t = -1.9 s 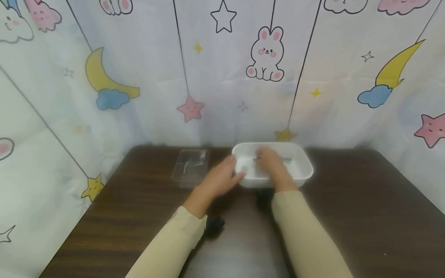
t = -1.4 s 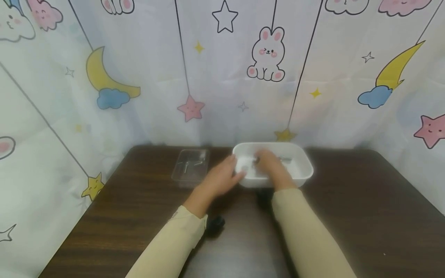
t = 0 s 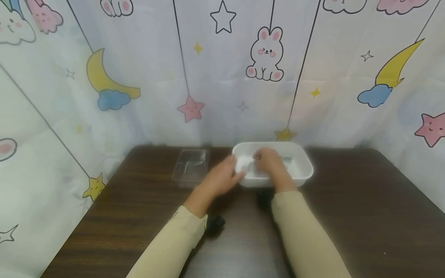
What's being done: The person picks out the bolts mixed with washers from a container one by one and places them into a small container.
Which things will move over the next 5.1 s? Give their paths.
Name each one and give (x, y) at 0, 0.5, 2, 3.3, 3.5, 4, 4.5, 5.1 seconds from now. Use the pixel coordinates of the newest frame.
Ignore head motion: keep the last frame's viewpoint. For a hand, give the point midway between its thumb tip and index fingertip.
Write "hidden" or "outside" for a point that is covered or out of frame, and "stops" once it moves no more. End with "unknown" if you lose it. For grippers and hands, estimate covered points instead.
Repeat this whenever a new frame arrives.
small silver bolt: (253, 161) (250, 163) (254, 149) (242, 149) (238, 149) (208, 158) (198, 170) (194, 173)
left hand: (242, 164) (242, 165) (242, 164) (217, 161) (206, 158) (185, 162) (184, 168) (184, 168)
right hand: (257, 161) (256, 159) (254, 149) (236, 148) (231, 148) (210, 157) (198, 171) (195, 176)

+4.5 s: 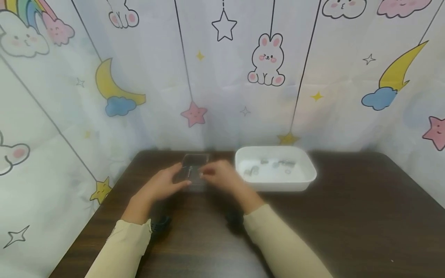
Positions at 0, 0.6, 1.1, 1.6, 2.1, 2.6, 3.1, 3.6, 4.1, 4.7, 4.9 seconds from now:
right hand: (201, 175) (198, 180) (196, 181) (195, 182) (195, 182) (194, 182) (194, 182) (203, 172) (225, 154) (248, 159) (249, 162)

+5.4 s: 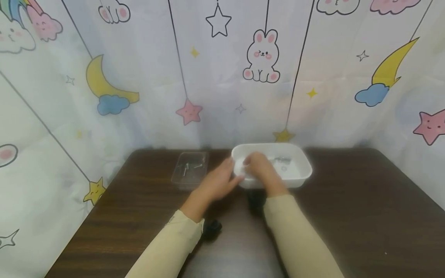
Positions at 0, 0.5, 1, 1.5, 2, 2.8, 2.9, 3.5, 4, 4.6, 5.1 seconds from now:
right hand: (247, 166) (248, 172) (248, 173) (248, 174) (247, 174) (247, 168) (246, 168) (247, 166) (244, 157) stops

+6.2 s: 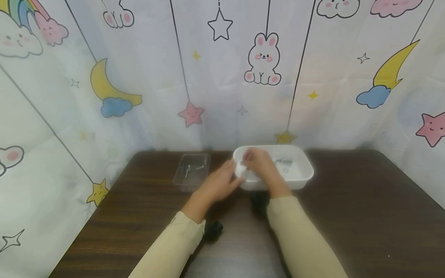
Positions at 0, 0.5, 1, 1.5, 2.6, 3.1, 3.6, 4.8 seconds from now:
small silver bolt: (245, 158) (245, 157) (242, 154) (233, 154) (198, 174) (196, 176) hidden hidden
left hand: (241, 168) (241, 168) (237, 164) (214, 164) (184, 173) (185, 174) unknown
right hand: (245, 161) (244, 156) (240, 153) (232, 154) (198, 176) (197, 179) stops

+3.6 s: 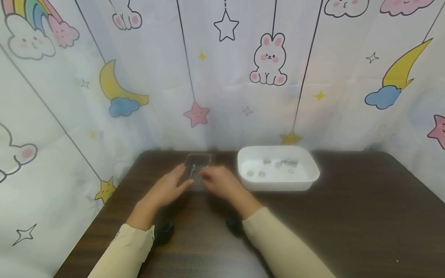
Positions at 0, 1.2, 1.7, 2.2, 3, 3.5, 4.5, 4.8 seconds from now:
right hand: (202, 178) (202, 180) (202, 180) (203, 180) (203, 180) (209, 172) (254, 147) (261, 149)

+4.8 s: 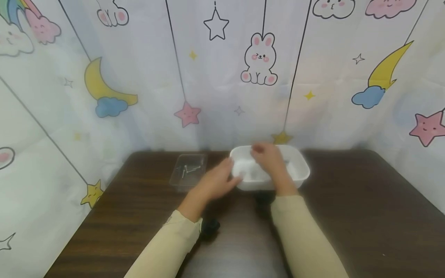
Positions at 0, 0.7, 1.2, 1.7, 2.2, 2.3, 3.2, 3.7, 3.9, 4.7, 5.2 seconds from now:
right hand: (253, 149) (255, 159) (254, 164) (254, 165) (256, 171) (256, 171) (256, 171) (255, 168) (254, 168) (254, 167) (252, 163)

